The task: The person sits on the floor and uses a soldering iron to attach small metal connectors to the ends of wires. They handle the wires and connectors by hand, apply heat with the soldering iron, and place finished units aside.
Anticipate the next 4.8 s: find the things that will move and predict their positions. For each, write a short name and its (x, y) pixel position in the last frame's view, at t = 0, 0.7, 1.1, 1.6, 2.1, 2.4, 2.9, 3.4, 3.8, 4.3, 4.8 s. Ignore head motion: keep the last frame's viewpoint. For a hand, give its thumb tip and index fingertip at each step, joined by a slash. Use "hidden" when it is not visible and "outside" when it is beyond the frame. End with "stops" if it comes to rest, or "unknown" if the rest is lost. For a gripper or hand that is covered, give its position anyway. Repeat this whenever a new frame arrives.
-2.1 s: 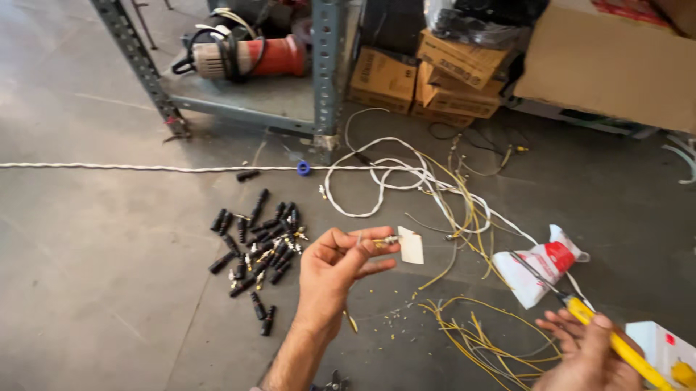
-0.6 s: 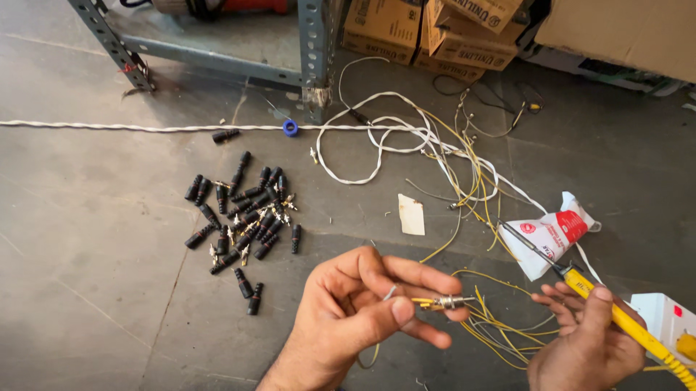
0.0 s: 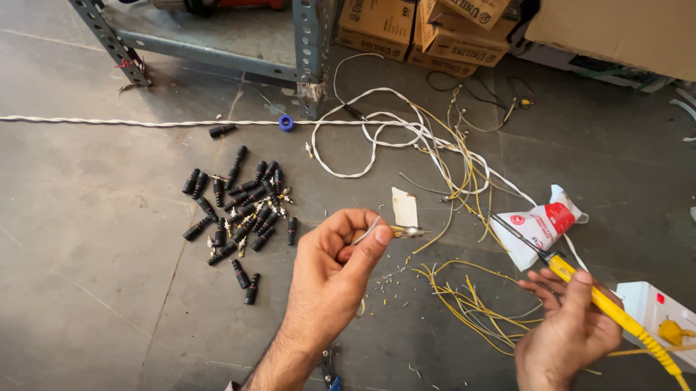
yellow soldering iron: (570, 274) (568, 272) (520, 257) (412, 291) (411, 279) (422, 273) (428, 270) (382, 293) (372, 302) (360, 300) (358, 299)
yellow and grey wire pair with metal connector: (400, 231) (414, 240) (259, 167) (198, 158) (206, 157) (223, 167) (332, 279) (308, 292) (334, 313) (334, 313) (336, 319)
left hand: (384, 235)/(385, 233) (388, 239)/(391, 229) (243, 174)/(242, 170) (176, 161)/(180, 165) (182, 161)/(188, 163) (204, 166)/(210, 174) (315, 267)/(315, 277) (300, 291)/(300, 288) (325, 307)/(324, 301) (326, 310)/(325, 304) (325, 319)/(328, 313)
right hand: (583, 274)/(573, 274) (579, 272)/(576, 269) (530, 265)/(532, 250) (411, 290)/(409, 281) (405, 281)/(405, 268) (420, 275)/(422, 257) (398, 297)/(412, 275) (357, 320)/(367, 298) (349, 330)/(355, 302) (342, 328)/(343, 299) (343, 328)/(342, 299)

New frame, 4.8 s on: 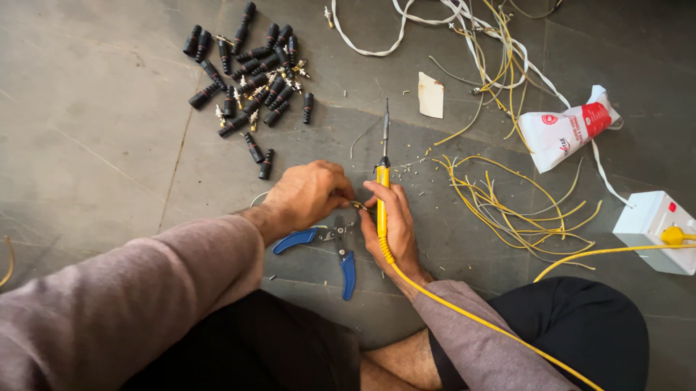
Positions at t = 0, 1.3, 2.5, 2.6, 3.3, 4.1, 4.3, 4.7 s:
yellow soldering iron: (383, 187) (380, 187) (469, 151) (478, 148) (452, 164) stops
right hand: (363, 214)/(367, 184) (364, 214)/(364, 183) (479, 151)/(465, 140) (498, 144)/(475, 141) (464, 152)/(448, 162) stops

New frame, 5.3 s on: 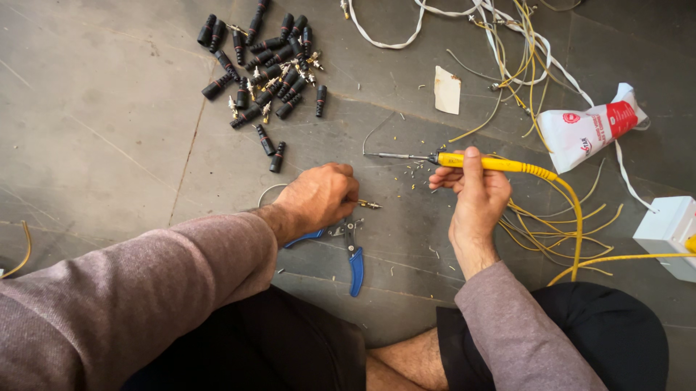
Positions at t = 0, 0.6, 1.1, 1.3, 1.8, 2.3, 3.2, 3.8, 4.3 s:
yellow soldering iron: (460, 161) (458, 161) (457, 160) (457, 160) (477, 167) (460, 173) (451, 172) stops
right hand: (475, 151)/(457, 158) (472, 152)/(455, 157) (471, 151)/(454, 155) (471, 150)/(453, 156) (496, 154)/(479, 161) (473, 155)/(462, 170) (464, 154)/(454, 173) (462, 152)/(454, 172) (458, 149)/(452, 169)

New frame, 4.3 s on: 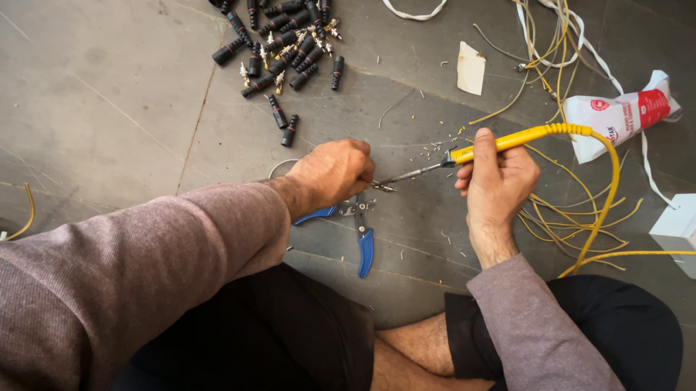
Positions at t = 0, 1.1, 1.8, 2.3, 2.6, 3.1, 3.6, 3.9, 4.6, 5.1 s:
yellow soldering iron: (472, 153) (469, 152) (467, 148) (465, 146) (463, 146) (529, 135) (682, 166) outside outside outside
right hand: (485, 131)/(476, 152) (482, 129)/(473, 150) (478, 122)/(470, 148) (476, 120)/(468, 146) (474, 121)/(466, 145) (550, 109)/(536, 122) outside/(670, 190) outside outside outside

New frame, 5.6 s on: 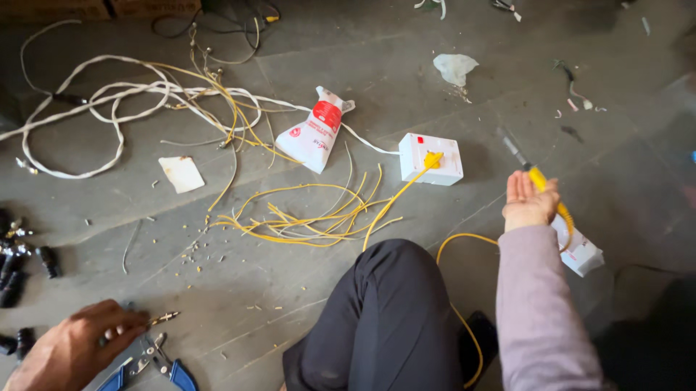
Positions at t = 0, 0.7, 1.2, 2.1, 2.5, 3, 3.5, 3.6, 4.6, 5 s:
yellow soldering iron: (537, 178) (498, 186) (484, 182) stops
yellow and grey wire pair with metal connector: (157, 320) (91, 303) (106, 296) (111, 331) (110, 341) (113, 338) (116, 336) (117, 334) (63, 306) (142, 182)
left hand: (135, 334)/(143, 321) (84, 308)/(83, 303) (115, 333)/(136, 317) outside outside outside outside/(105, 376) outside/(102, 378) (48, 333)/(82, 326) (71, 309)/(140, 291)
right hand: (559, 176)/(533, 173) (515, 179)/(494, 179) (243, 324)/(225, 316) (139, 387)/(147, 361) outside/(144, 371) outside/(135, 361) outside/(130, 356) outside/(137, 351) (151, 363)/(149, 373) (179, 179)/(180, 194)

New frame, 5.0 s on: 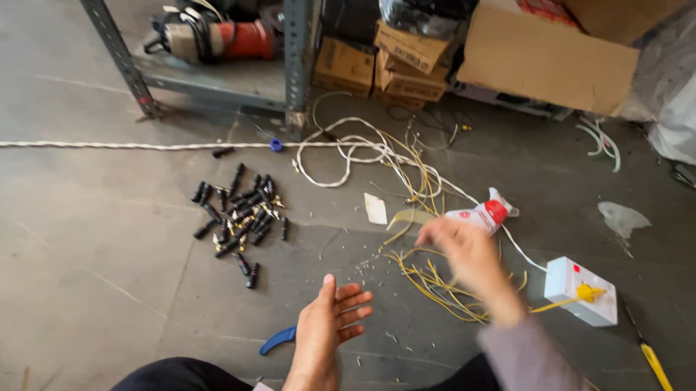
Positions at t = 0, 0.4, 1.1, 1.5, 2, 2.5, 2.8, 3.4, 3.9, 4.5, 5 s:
yellow and grey wire pair without connector: hidden hidden hidden hidden hidden (440, 260) (449, 260) (436, 278) (514, 242) (430, 260) (417, 255)
left hand: (329, 277)/(359, 289) (267, 267)/(294, 264) (275, 265)/(296, 264) (278, 263)/(299, 263) (278, 266)/(299, 266) (281, 264)/(301, 264) (279, 262)/(299, 262) (279, 264)/(299, 264) (292, 256)/(309, 258) (439, 279)/(437, 271) (415, 273)/(415, 273)
right hand: (432, 228)/(421, 238) (456, 176)/(462, 168) (427, 278)/(428, 268) (420, 279)/(425, 275) (421, 275)/(425, 272) (442, 260)/(445, 258) (449, 262)/(452, 257) (434, 279)/(439, 276) (516, 240)/(518, 238) (427, 293)/(422, 289) (431, 296)/(431, 286)

